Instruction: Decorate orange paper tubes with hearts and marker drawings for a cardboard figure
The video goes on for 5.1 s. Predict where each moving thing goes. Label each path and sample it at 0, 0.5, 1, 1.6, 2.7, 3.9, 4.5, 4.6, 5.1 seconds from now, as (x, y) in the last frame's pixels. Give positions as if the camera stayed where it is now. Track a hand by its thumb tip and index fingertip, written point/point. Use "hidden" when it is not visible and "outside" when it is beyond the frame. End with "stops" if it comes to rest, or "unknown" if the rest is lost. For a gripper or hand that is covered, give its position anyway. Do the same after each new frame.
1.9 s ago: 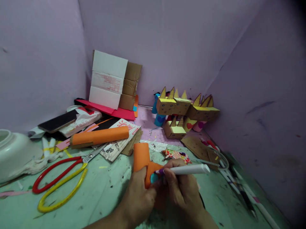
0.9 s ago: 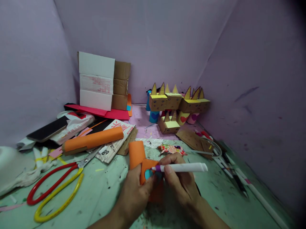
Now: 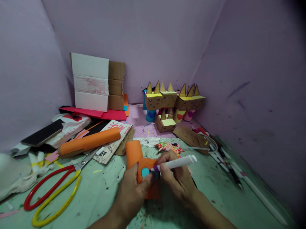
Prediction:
white marker with purple tip: (174, 163) (185, 160) (175, 162) (176, 159) (175, 163) (191, 153) (174, 161) (173, 161) (174, 165)
blue paper heart: (148, 174) (149, 174) (149, 174) (149, 174) (148, 174) (149, 174) (153, 181) (152, 180) (148, 176)
left hand: (155, 171)/(154, 170) (155, 171)/(154, 169) (155, 171)/(153, 168) (155, 171)/(152, 169) (157, 171)/(154, 166) (156, 171)/(153, 170) (160, 182)/(155, 162) (160, 178)/(155, 160) (156, 171)/(155, 164)
right hand: (161, 164)/(159, 169) (169, 158)/(167, 164) (162, 162)/(160, 168) (163, 160)/(161, 165) (161, 164)/(159, 169) (174, 148)/(169, 149) (159, 162)/(159, 150) stops

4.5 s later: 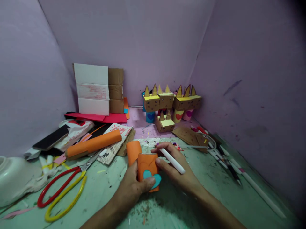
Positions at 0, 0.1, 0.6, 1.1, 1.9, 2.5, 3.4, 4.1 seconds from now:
white marker with purple tip: (171, 159) (170, 159) (171, 162) (165, 179) (163, 175) (163, 176) (169, 163) (169, 168)
blue paper heart: (152, 179) (152, 177) (148, 174) (144, 170) (144, 170) (144, 170) (145, 172) (145, 174)
left hand: (158, 179)/(155, 161) (157, 175)/(155, 159) (154, 168)/(154, 163) (151, 166)/(152, 161) (150, 166)/(151, 161) (149, 165)/(151, 158) (151, 167)/(153, 160) (148, 166)/(151, 156)
right hand: (157, 160)/(157, 149) (157, 160)/(158, 150) (156, 161)/(157, 151) (151, 177)/(148, 171) (151, 177)/(149, 173) (150, 175)/(148, 171) (152, 166)/(157, 154) (153, 166)/(156, 157)

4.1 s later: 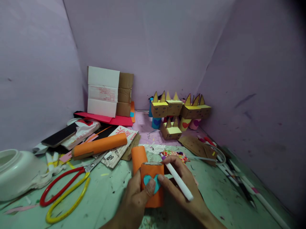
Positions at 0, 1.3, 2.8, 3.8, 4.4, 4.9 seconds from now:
white marker with purple tip: (177, 179) (190, 180) (191, 182) (188, 180) stops
short orange paper tube: (153, 184) (151, 183) (151, 183) (148, 180) stops
blue paper heart: (152, 183) (150, 180) (150, 179) (148, 176) stops
left hand: (156, 174)/(157, 164) (158, 175)/(157, 172) (159, 176)/(155, 177) (155, 173)/(152, 173) stops
right hand: (160, 175)/(164, 166) (168, 172)/(165, 179) (170, 171)/(167, 179) (169, 170)/(166, 178) (169, 171)/(165, 181) (168, 172)/(165, 181)

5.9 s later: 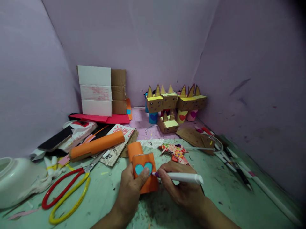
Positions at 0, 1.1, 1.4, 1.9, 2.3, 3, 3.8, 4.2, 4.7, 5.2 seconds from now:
white marker with purple tip: (178, 177) (176, 183) (177, 175) (181, 174) (174, 181) (181, 173) (204, 160) (172, 167) stops
short orange paper tube: (145, 173) (146, 173) (146, 174) (146, 174) (146, 174) (146, 174) (147, 175) (152, 181) (152, 174) (150, 173)
blue paper heart: (144, 170) (145, 170) (145, 170) (145, 170) (145, 170) (145, 171) (147, 172) (149, 178) (151, 172) (151, 171)
left hand: (150, 167)/(147, 169) (150, 166)/(147, 169) (151, 167)/(148, 169) (150, 166)/(148, 169) (150, 167)/(147, 170) (151, 167)/(149, 170) (153, 169)/(152, 169) (160, 176)/(161, 168) (157, 175)/(155, 170) (152, 174)/(154, 176)
right hand: (160, 170)/(158, 179) (160, 179)/(159, 184) (163, 172)/(162, 178) (164, 169)/(164, 175) (159, 177)/(158, 183) (165, 168)/(165, 174) (180, 154)/(175, 149) (155, 175)/(157, 158) (158, 169)/(161, 156) (157, 167)/(161, 157)

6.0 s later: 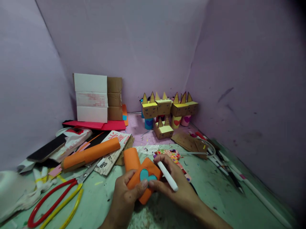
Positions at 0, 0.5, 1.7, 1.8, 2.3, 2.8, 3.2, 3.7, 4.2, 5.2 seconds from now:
white marker with purple tip: (166, 174) (166, 174) (168, 168) (167, 168) (168, 169) (168, 174) (190, 163) (175, 188) (172, 186) (180, 177)
short orange paper tube: (144, 180) (144, 181) (145, 180) (145, 180) (145, 181) (148, 185) (149, 186) (148, 184) stops
blue paper heart: (147, 178) (147, 179) (147, 178) (147, 178) (147, 178) (151, 183) stops
left hand: (149, 179)/(149, 177) (148, 179)/(148, 178) (149, 178)/(148, 174) (149, 178)/(148, 175) (149, 177)/(148, 176) (153, 185)/(152, 185) (152, 184)/(151, 188) stops
right hand: (149, 183)/(154, 164) (149, 186)/(154, 166) (154, 182)/(156, 162) (154, 183)/(156, 162) (156, 184)/(156, 163) (150, 179)/(156, 166) (173, 162)/(168, 157) (156, 184)/(151, 190) (153, 183)/(150, 190) (161, 173)/(156, 177)

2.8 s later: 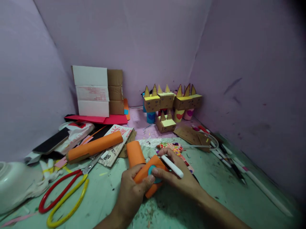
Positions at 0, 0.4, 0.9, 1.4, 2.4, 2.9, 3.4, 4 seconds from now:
white marker with purple tip: (171, 165) (194, 155) (178, 178) (176, 177) (183, 169) (181, 163) (178, 159) (177, 163)
right hand: (153, 170)/(158, 158) (177, 154)/(171, 149) (160, 175)/(154, 180) (157, 174)/(154, 181) (164, 165)/(160, 168) (165, 166)/(163, 167) (163, 160)/(163, 163) (161, 164)/(159, 165)

